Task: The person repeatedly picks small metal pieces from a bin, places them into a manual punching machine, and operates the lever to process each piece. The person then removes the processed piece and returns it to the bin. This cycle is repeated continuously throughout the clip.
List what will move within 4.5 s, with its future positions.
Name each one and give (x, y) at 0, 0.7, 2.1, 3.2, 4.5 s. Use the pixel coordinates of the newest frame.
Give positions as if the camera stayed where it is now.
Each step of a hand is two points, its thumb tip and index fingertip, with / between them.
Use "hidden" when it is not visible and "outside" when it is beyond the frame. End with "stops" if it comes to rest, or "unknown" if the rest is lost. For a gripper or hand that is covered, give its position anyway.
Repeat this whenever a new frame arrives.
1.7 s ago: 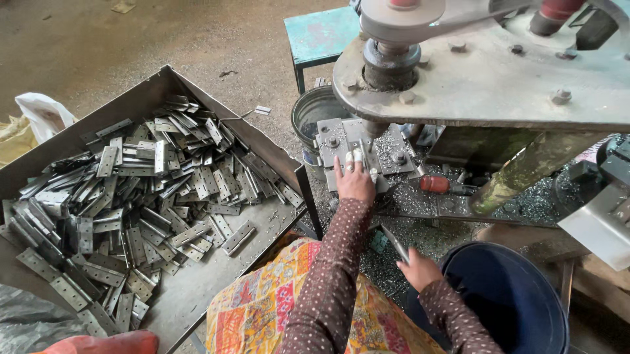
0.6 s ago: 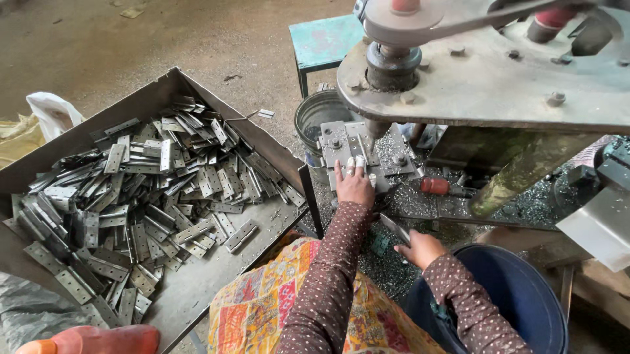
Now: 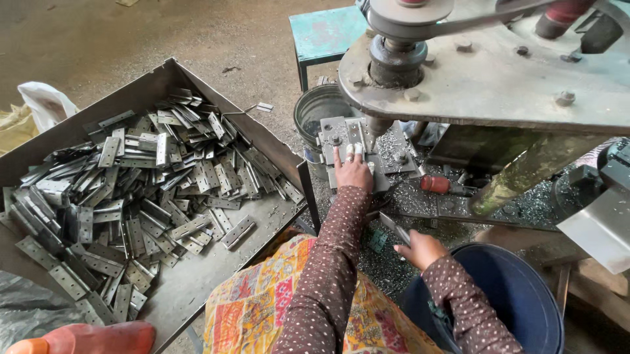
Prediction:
metal machine lever: (394, 227) (407, 231) (404, 228) (404, 225) (400, 231)
steel hinge: (237, 232) (237, 232) (253, 223) (240, 221) (366, 167)
left hand: (367, 172)/(364, 178) (278, 209)/(270, 196) (256, 231)/(255, 227) (245, 229)/(235, 222) (376, 188)/(370, 185)
right hand: (396, 250)/(412, 248) (409, 248)/(426, 250) (405, 245)/(419, 250) (403, 244)/(416, 248) (402, 253)/(419, 249)

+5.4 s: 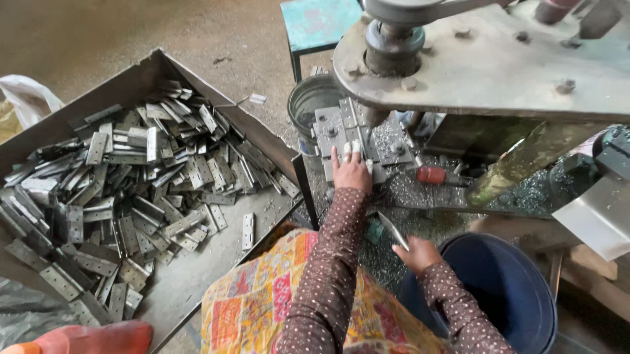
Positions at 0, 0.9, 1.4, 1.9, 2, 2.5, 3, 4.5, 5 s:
metal machine lever: (392, 229) (391, 221) (390, 235) (391, 233) (392, 226) (405, 224) (397, 222) (390, 220) (391, 231)
steel hinge: (357, 145) (357, 144) (354, 143) (355, 130) (355, 132) (378, 182) (341, 154) (361, 153) (359, 150)
left hand: (364, 173)/(361, 173) (357, 171)/(357, 167) (355, 161)/(358, 160) (355, 152)/(355, 156) (358, 153)/(356, 155) (368, 198)/(371, 187) (350, 164)/(346, 159) (366, 174)/(361, 173) (363, 170)/(360, 171)
right hand: (394, 253)/(407, 255) (395, 245)/(412, 243) (394, 251)/(408, 250) (394, 252)/(406, 251) (399, 242)/(410, 240) (414, 212)/(424, 206) (414, 214)/(424, 207) (395, 247)/(409, 238) (394, 250)/(408, 244)

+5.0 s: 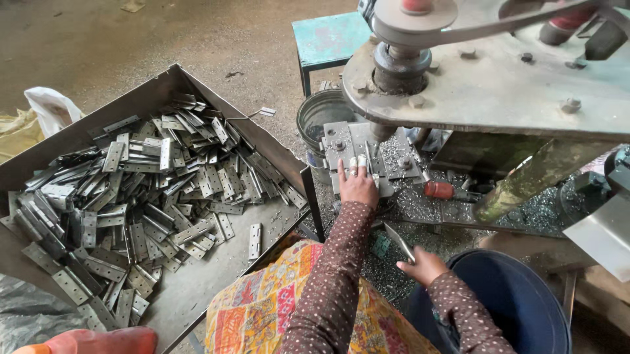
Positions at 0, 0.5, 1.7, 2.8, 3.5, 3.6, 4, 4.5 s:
metal machine lever: (398, 241) (399, 239) (404, 229) (399, 231) (396, 247) (399, 242) (398, 247) (401, 233)
steel hinge: (367, 159) (366, 143) (364, 133) stops
steel hinge: (255, 241) (255, 241) (247, 227) (366, 180) (368, 165) (369, 159) stops
left hand: (371, 180)/(368, 180) (371, 175)/(368, 175) (257, 235)/(251, 226) (383, 203)/(371, 187) (375, 189)/(371, 187) (375, 190)/(371, 188) (374, 180)/(370, 176) (371, 184)/(369, 185)
right hand: (401, 261)/(415, 254) (400, 259)/(413, 256) (407, 246)/(425, 247) (403, 252)/(420, 247) (401, 263)/(413, 254) (401, 263)/(414, 261) (402, 263)/(413, 266) (405, 256)/(422, 255)

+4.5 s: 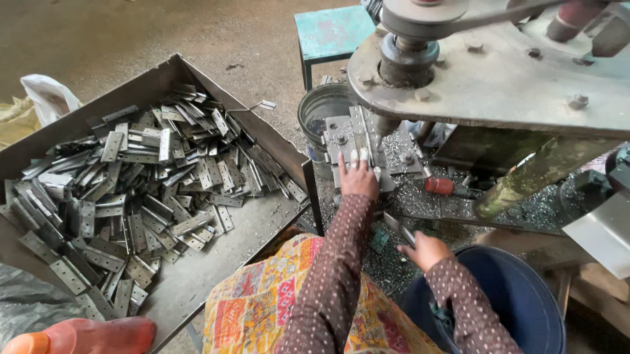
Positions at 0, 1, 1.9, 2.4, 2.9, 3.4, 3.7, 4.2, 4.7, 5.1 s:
metal machine lever: (399, 228) (396, 241) (403, 227) (406, 229) (396, 226) (398, 232) (397, 242) (398, 240) (398, 229) (399, 238)
steel hinge: (366, 148) (363, 136) (375, 161) (369, 170) (371, 161) (371, 159) (370, 153) (367, 145) (365, 136) (366, 137)
left hand: (370, 179)/(368, 180) (367, 168)/(366, 169) (381, 172)/(381, 167) (374, 188)/(352, 172) (376, 182)/(371, 176) (374, 186)/(370, 188) (373, 180)/(370, 181) (372, 172)/(369, 172) (370, 176)/(368, 179) (367, 176)/(366, 173)
right hand: (402, 252)/(420, 251) (397, 259)/(408, 257) (421, 222)/(431, 216) (420, 225)/(429, 221) (407, 240)/(422, 233) (403, 259)/(417, 249) (401, 261)/(412, 256) (401, 255)/(414, 246) (401, 253)/(416, 252) (399, 257)/(414, 244)

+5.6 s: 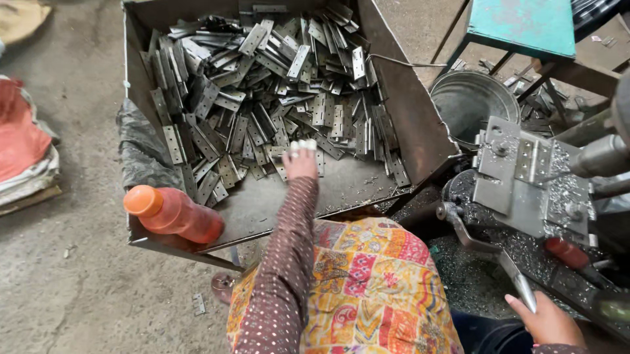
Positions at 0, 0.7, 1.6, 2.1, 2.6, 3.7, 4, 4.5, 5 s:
metal machine lever: (515, 276) (518, 275) (509, 279) (508, 278) (492, 281) (494, 270) (484, 279) (482, 285) (526, 275)
steel hinge: (282, 152) (302, 151) (503, 195) (526, 210) (528, 191) (528, 169) (537, 167) (544, 162) (544, 207)
left hand: (310, 165)/(310, 143) (296, 157)/(298, 154) (478, 218)/(482, 178) (505, 242)/(509, 220) (519, 215)/(512, 197) (506, 196)/(504, 193) (511, 204)/(504, 201) (521, 190)/(515, 189) (521, 238)/(510, 228)
right hand: (511, 299)/(524, 306) (510, 294)/(524, 303) (502, 296)/(519, 301) (501, 299)/(523, 300) (486, 299)/(494, 304) (486, 297)/(501, 305) (475, 299)/(487, 305) (479, 300)/(492, 302) (548, 282)/(564, 282)

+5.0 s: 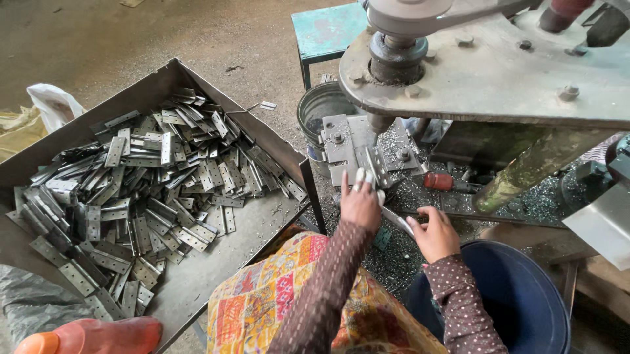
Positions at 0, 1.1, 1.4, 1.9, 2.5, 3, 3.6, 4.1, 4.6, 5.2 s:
metal machine lever: (397, 220) (405, 226) (405, 227) (416, 230) (401, 232) (389, 232) (393, 243) (394, 234) (395, 230) (395, 229)
steel hinge: (204, 232) (204, 232) (204, 232) (191, 234) (291, 190) (360, 180) (361, 162) (360, 154) (359, 148) (359, 138)
left hand: (377, 196)/(372, 193) (339, 205)/(340, 187) (260, 226)/(247, 216) (211, 236)/(189, 244) (293, 216)/(281, 197) (365, 200)/(347, 182) (366, 184)/(364, 179) (367, 178)/(364, 181) (364, 179)/(363, 178) (363, 174)/(362, 178)
right hand: (409, 218)/(421, 211) (414, 220)/(422, 214) (422, 224)/(430, 224) (437, 231)/(443, 230) (412, 227)/(419, 225) (404, 234)/(411, 231) (394, 262)/(410, 257) (397, 255)/(411, 250) stops

